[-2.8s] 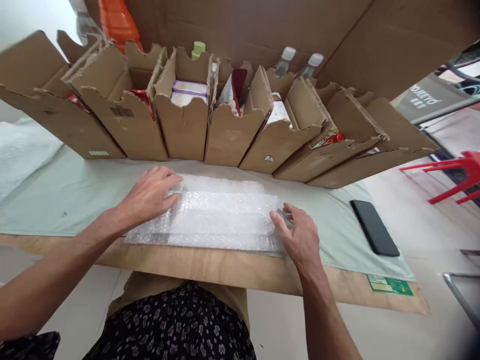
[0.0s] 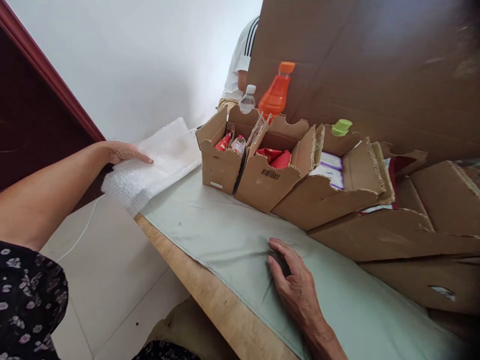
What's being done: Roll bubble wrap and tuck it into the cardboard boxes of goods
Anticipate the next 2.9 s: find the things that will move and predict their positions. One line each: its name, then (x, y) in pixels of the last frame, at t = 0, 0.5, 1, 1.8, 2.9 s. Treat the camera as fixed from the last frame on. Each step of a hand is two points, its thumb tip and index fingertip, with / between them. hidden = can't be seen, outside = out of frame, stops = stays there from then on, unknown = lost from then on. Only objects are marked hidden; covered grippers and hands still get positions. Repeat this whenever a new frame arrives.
stack of bubble wrap sheets: hidden (155, 170) hidden hidden (217, 195)
right hand: (271, 257)/(268, 244) (268, 258)/(261, 250) (258, 269)/(256, 258) unknown

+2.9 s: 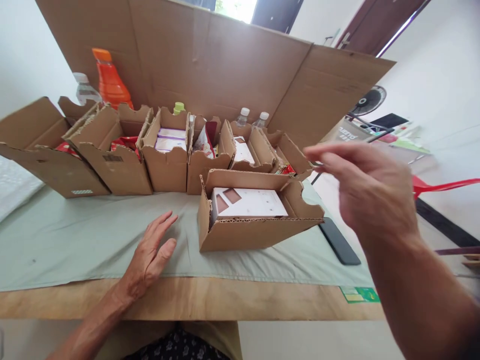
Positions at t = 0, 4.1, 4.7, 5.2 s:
bubble wrap strip: hidden hidden outside (131, 335)
left hand: (172, 238)/(179, 217) outside outside outside

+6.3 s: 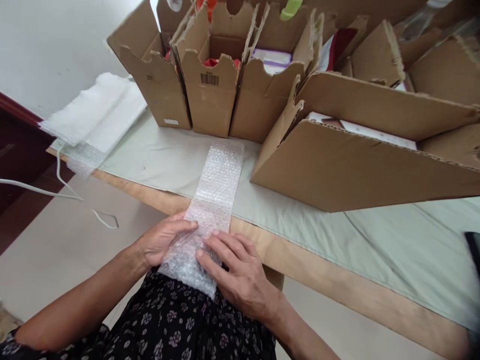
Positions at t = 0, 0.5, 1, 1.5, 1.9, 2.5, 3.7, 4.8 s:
cardboard box with white carton: (364, 150) (364, 150) (364, 150) (364, 150) (364, 150) (364, 150) (364, 150) (377, 150)
bubble wrap strip: (209, 215) (218, 186) (220, 188) (216, 186) (217, 193) (218, 200) (226, 220) (316, 113)
left hand: (201, 221)/(207, 217) (198, 225)/(210, 217) (203, 227)/(217, 220) (203, 210)/(213, 199) (201, 215)/(209, 206) (202, 213)/(210, 201) (225, 218)/(232, 212) (293, 157)/(310, 134)
right hand: (219, 258)/(200, 250) (224, 210)/(230, 189) (231, 228)/(218, 221) (229, 228)/(220, 220) (231, 219)/(226, 209) (233, 219)/(228, 208) (247, 238)/(244, 214) (325, 95)/(335, 100)

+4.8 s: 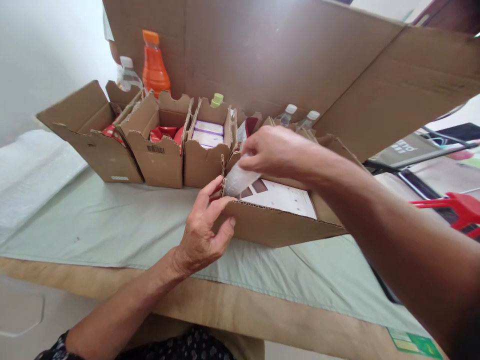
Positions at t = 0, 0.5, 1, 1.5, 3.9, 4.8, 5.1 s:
cardboard box with white carton: (281, 205) (272, 207) (278, 209) (306, 247) (415, 329) (401, 217) (385, 197)
bubble wrap strip: (240, 178) (232, 187) (232, 184) (245, 219) (386, 349) hidden hidden
left hand: (230, 217)/(237, 200) (225, 224)/(227, 192) (226, 225)/(219, 194) (240, 274)/(235, 236) outside/(331, 327) (311, 289)/(326, 276) (305, 297)/(315, 285)
right hand: (243, 166)/(249, 170) (232, 177)/(229, 180) (348, 255)/(343, 241) (311, 285)/(314, 268) outside/(392, 345) (377, 244)/(377, 231) (361, 221)/(364, 208)

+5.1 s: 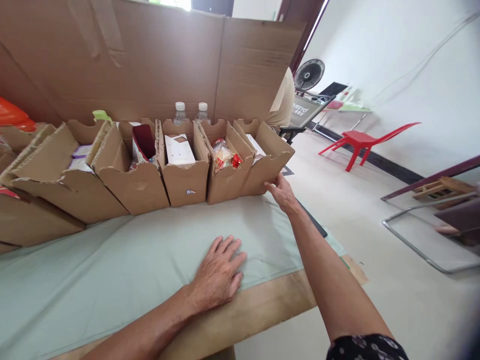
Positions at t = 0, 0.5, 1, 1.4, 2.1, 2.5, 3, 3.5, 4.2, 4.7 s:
cardboard box with white carton: (261, 157) (237, 161) stops
cardboard box with red snack bag: (227, 162) (217, 160) (234, 198) (251, 240) (173, 194) (164, 198) (149, 201) (126, 206) stops
bubble wrap strip: hidden hidden hidden hidden hidden hidden outside outside outside (113, 304)
left hand: (237, 274)/(244, 256) (237, 271)/(244, 254) (209, 243)/(197, 200) (183, 273)/(174, 232) (96, 270)/(79, 239) outside outside outside outside (28, 338)/(41, 309)
right hand: (262, 181)/(263, 170) (230, 179)/(226, 166) unknown

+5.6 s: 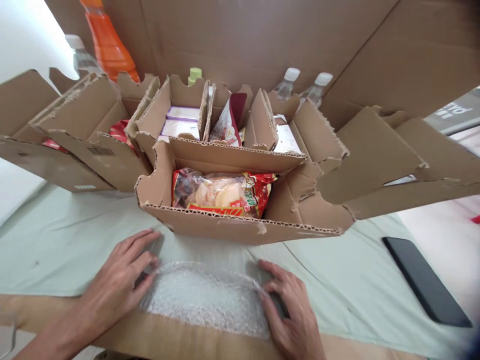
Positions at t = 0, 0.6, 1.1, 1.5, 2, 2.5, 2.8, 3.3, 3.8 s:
bubble wrap strip: (206, 297) (198, 343) (200, 353) (199, 354) (214, 318) (212, 312) (212, 318) (210, 311) (204, 317)
left hand: (150, 264)/(153, 267) outside/(171, 336) outside outside outside/(164, 359) (180, 339)/(185, 297) outside (187, 348)/(193, 321) (183, 310)/(191, 292)
right hand: (264, 287)/(263, 292) (260, 273)/(249, 265) outside outside outside outside outside (222, 346)/(209, 335) (217, 341)/(210, 324)

